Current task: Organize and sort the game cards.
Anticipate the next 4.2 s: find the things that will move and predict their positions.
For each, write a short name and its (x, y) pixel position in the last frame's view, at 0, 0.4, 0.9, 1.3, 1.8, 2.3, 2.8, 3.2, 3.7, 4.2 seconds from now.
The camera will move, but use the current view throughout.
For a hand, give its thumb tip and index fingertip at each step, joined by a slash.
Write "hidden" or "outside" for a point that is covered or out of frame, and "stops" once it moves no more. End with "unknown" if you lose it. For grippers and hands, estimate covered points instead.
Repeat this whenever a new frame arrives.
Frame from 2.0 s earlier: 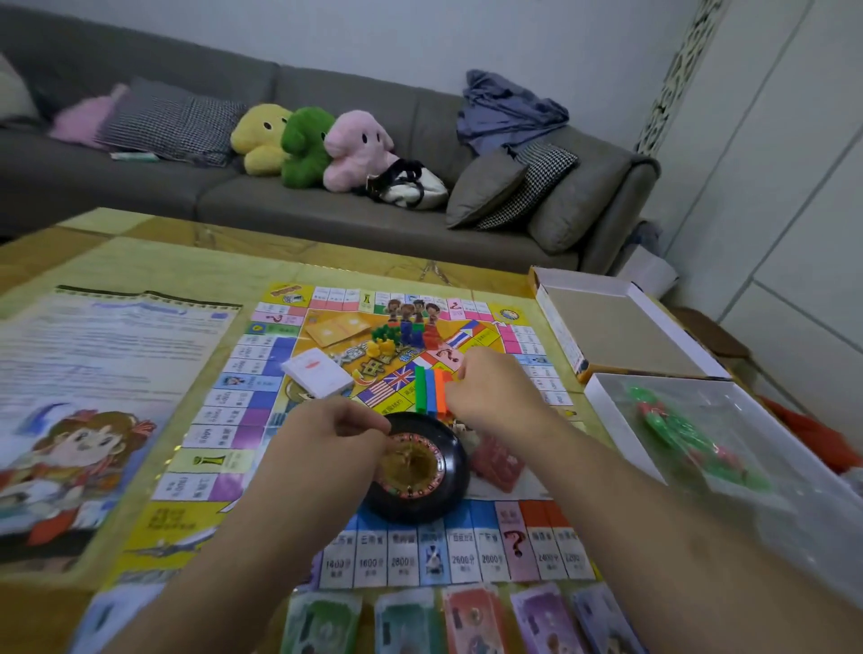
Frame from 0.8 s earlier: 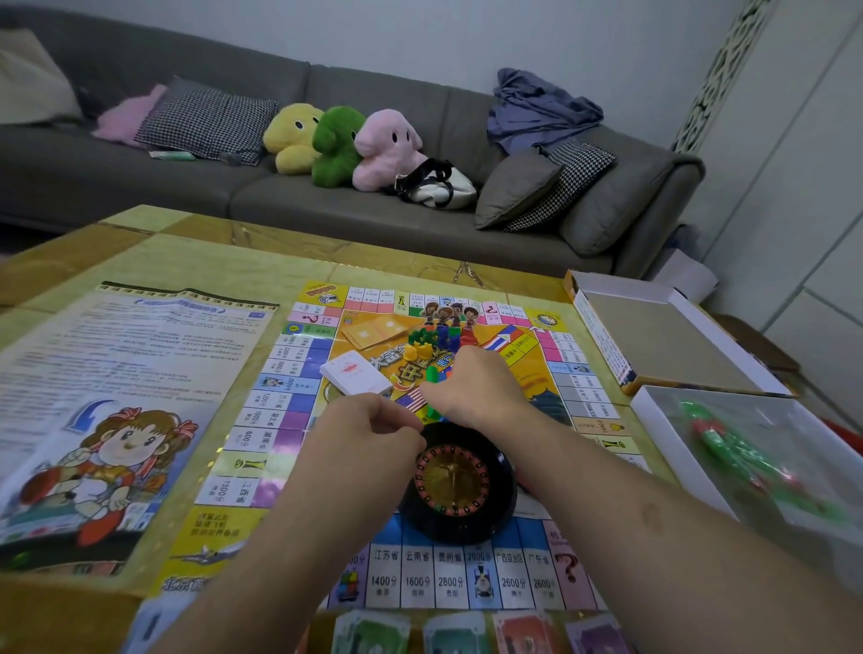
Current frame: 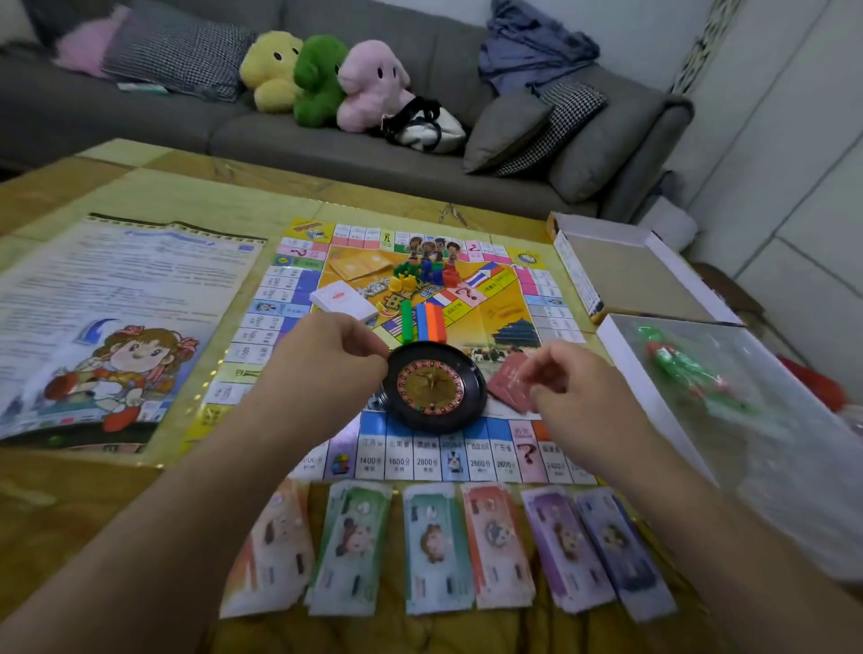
light blue play money stack: (182, 517) (182, 517) (182, 517) (182, 517) (181, 548) (181, 551) (185, 559) (189, 538) (300, 440) (276, 428)
left hand: (371, 361)/(387, 357) (235, 387)/(263, 378) (106, 400)/(156, 374) (120, 388)/(157, 379) (127, 385)/(163, 381) (116, 389)/(153, 386) (96, 401)/(142, 403) (108, 390)/(150, 387) (301, 432)/(307, 444) (277, 408)/(282, 422)
right hand: (537, 389)/(520, 384) (431, 486)/(403, 473) (167, 541)/(200, 486) (148, 572)/(167, 490) (143, 570)/(167, 490) (150, 582)/(161, 516) (154, 585)/(145, 524) (114, 593)/(117, 486) (250, 479)/(245, 389) (197, 506)/(233, 393)

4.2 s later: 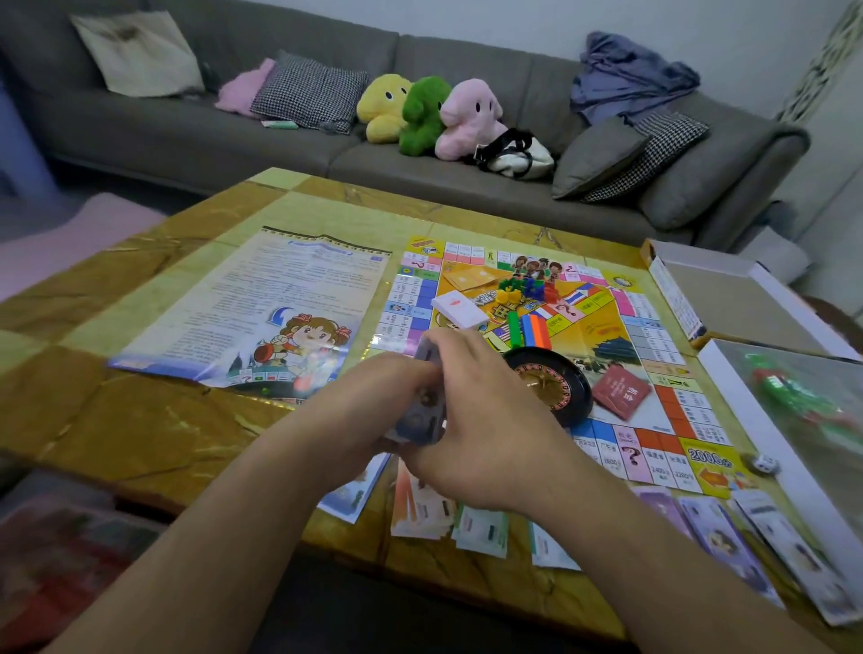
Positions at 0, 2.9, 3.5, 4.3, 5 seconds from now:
light blue play money stack: (423, 402) (385, 378) (386, 366) (390, 370) (470, 387)
orange play money stack: (422, 507) (422, 507) (404, 510) (381, 535) (503, 357)
left hand: (452, 378)/(452, 390) (384, 360)/(401, 360) (377, 352)/(395, 355) (379, 359)/(396, 349) (477, 364)/(492, 353)
right hand: (394, 442)/(418, 364) (441, 425)/(427, 345) (418, 525)/(406, 447) (391, 592)/(377, 516) (515, 410)/(497, 348)

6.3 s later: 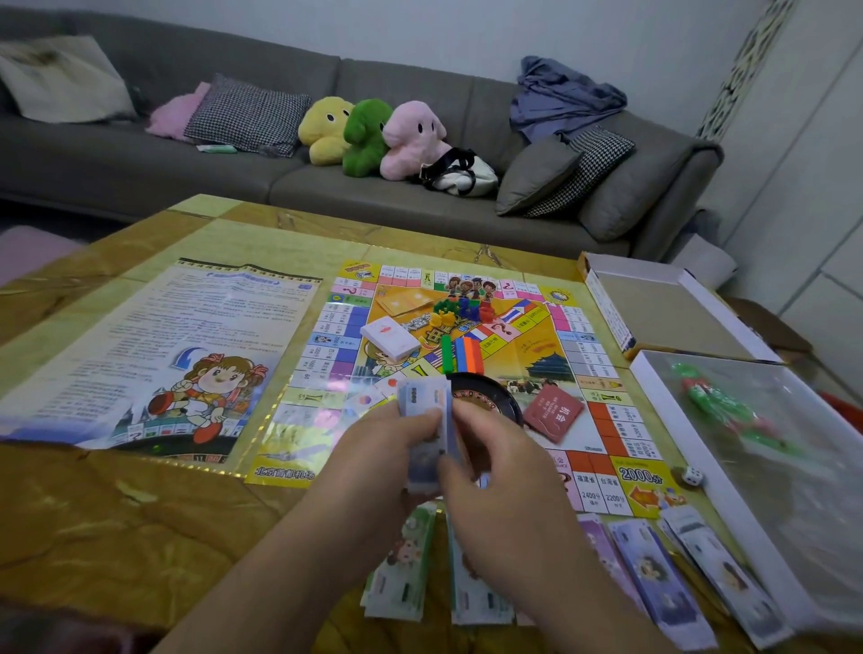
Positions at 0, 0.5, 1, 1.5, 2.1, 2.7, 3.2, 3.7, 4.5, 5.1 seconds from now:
light blue play money stack: (426, 432) (440, 461) (376, 432) (369, 426) (379, 445) (414, 466) (438, 469) (449, 472) (418, 460) (428, 459)
green play money stack: (402, 569) (402, 569) (402, 569) (363, 621) (399, 517) (433, 421) (461, 461) (474, 463) hidden hidden
teal play money stack: (473, 588) (473, 588) (473, 588) (473, 588) (473, 588) (473, 588) (473, 588) (473, 588) (473, 588) (466, 653)
left hand: (435, 421)/(449, 409) (455, 457)/(461, 443) (377, 426)/(385, 422) (378, 421)/(360, 422) (384, 426)/(401, 423) (411, 446)/(440, 443) (459, 447)/(453, 455) (446, 464)/(465, 468) (411, 453)/(419, 438) (428, 450)/(438, 437)
right hand: (441, 442)/(428, 393) (411, 504)/(433, 362) (434, 500)/(435, 438) outside/(345, 539) (472, 475)/(454, 441) (427, 504)/(413, 422) (406, 535)/(448, 390) (420, 538)/(448, 405) (492, 549)/(504, 487) outside/(455, 641)

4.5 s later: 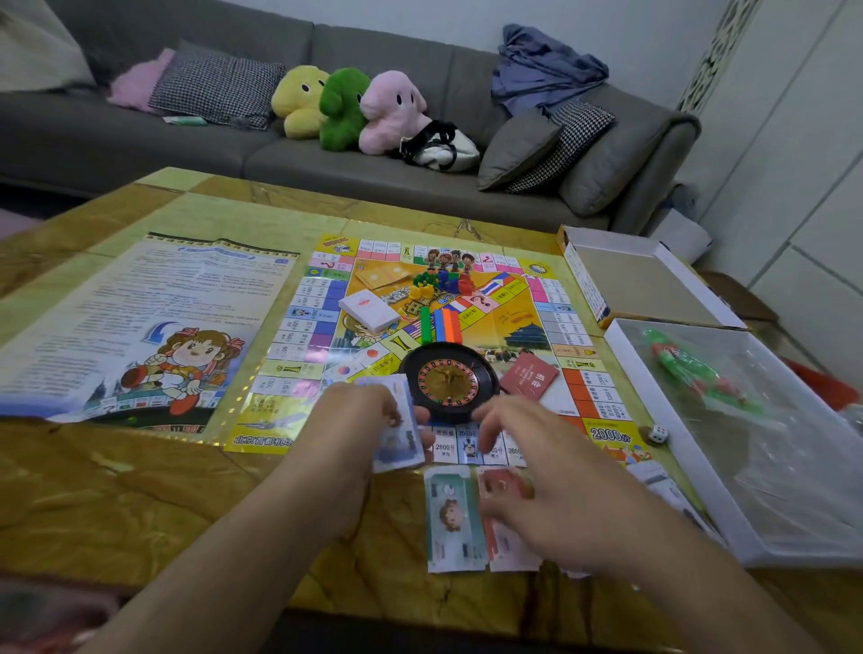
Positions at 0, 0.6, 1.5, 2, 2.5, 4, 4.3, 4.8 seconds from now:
light blue play money stack: (395, 423) (405, 421) (439, 454) (451, 457) (471, 458) (474, 464) (475, 467) (495, 464)
teal play money stack: (453, 518) (440, 593) (467, 501) hidden hidden hidden hidden hidden
salmon red play money stack: (508, 523) (508, 523) (508, 523) (508, 523) (508, 523) (544, 465) (548, 467) (558, 473)
left hand: (388, 417)/(397, 403) (404, 412)/(415, 401) (436, 434)/(469, 431) (462, 433)/(471, 446) (478, 443)/(483, 455) (475, 448)/(510, 433) (476, 447)/(512, 437) (506, 455)/(502, 454)
right hand: (466, 502)/(477, 443) outside/(433, 588) (470, 497)/(453, 432) (435, 532)/(485, 382) (446, 533)/(493, 370) (540, 504)/(515, 439) (501, 514)/(486, 420) (474, 533)/(516, 389)

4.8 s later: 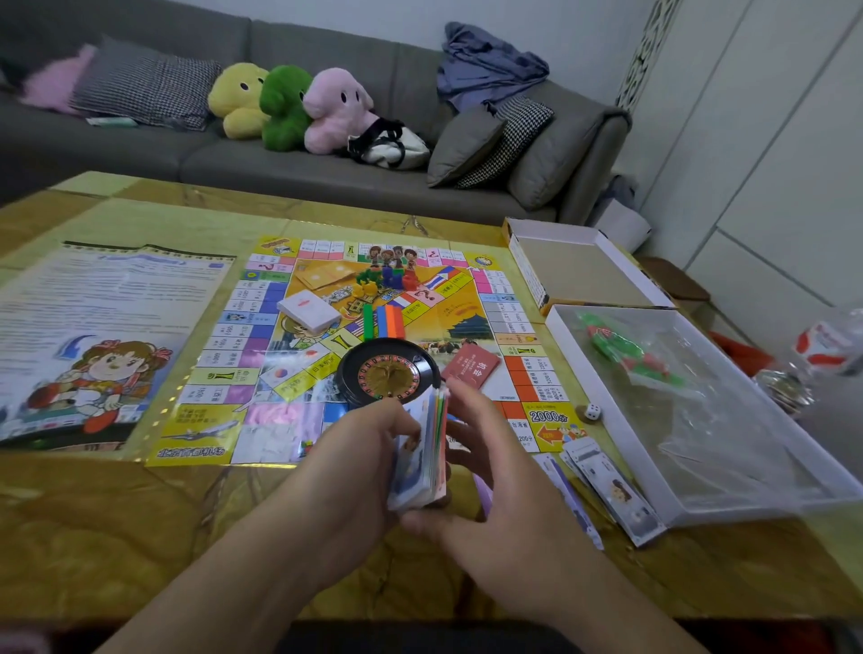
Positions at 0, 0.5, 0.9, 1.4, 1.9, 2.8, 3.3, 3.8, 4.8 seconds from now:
light blue play money stack: (417, 452) (434, 451) (412, 449) (427, 451) (447, 468) (458, 470) (478, 475) (448, 457) (430, 451)
purple play money stack: (483, 494) (483, 494) (504, 506) (473, 575) (502, 450) (491, 471) hidden hidden hidden
indigo play money stack: (569, 499) (569, 499) (569, 499) (569, 499) hidden hidden hidden (548, 524) (490, 450)
left hand: (426, 442)/(428, 442) (444, 423)/(452, 441) (423, 428)/(442, 423) (437, 424)/(455, 421) (447, 442)/(485, 434) (467, 449)/(466, 459) (483, 455)/(511, 462) (464, 437)/(477, 440) (433, 425)/(482, 426)
right hand: (395, 522)/(436, 377) (405, 518)/(440, 374) (517, 523)/(492, 485) outside/(468, 597) (523, 482)/(502, 438) (443, 547)/(503, 376) (454, 543)/(494, 380) (519, 589)/(513, 509) (487, 481)/(480, 447)

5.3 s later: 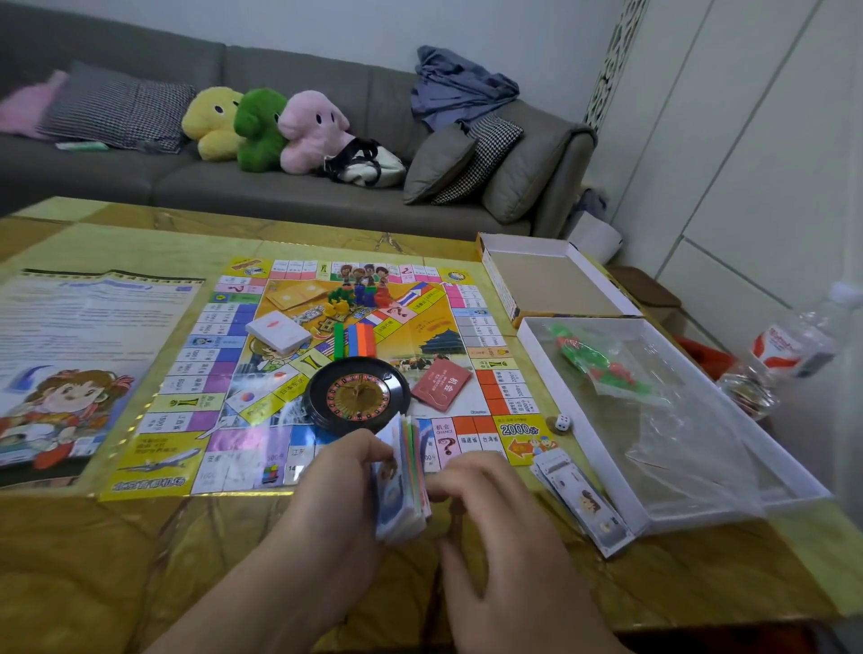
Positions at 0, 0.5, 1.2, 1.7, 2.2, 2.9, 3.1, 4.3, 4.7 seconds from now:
light blue play money stack: (396, 481) hidden hidden hidden hidden (399, 460) (383, 447) (426, 482) (432, 495)
gray-white play money stack: (584, 500) (584, 500) (584, 500) (584, 500) (516, 534) (421, 581) (360, 653) (447, 506) (453, 521)

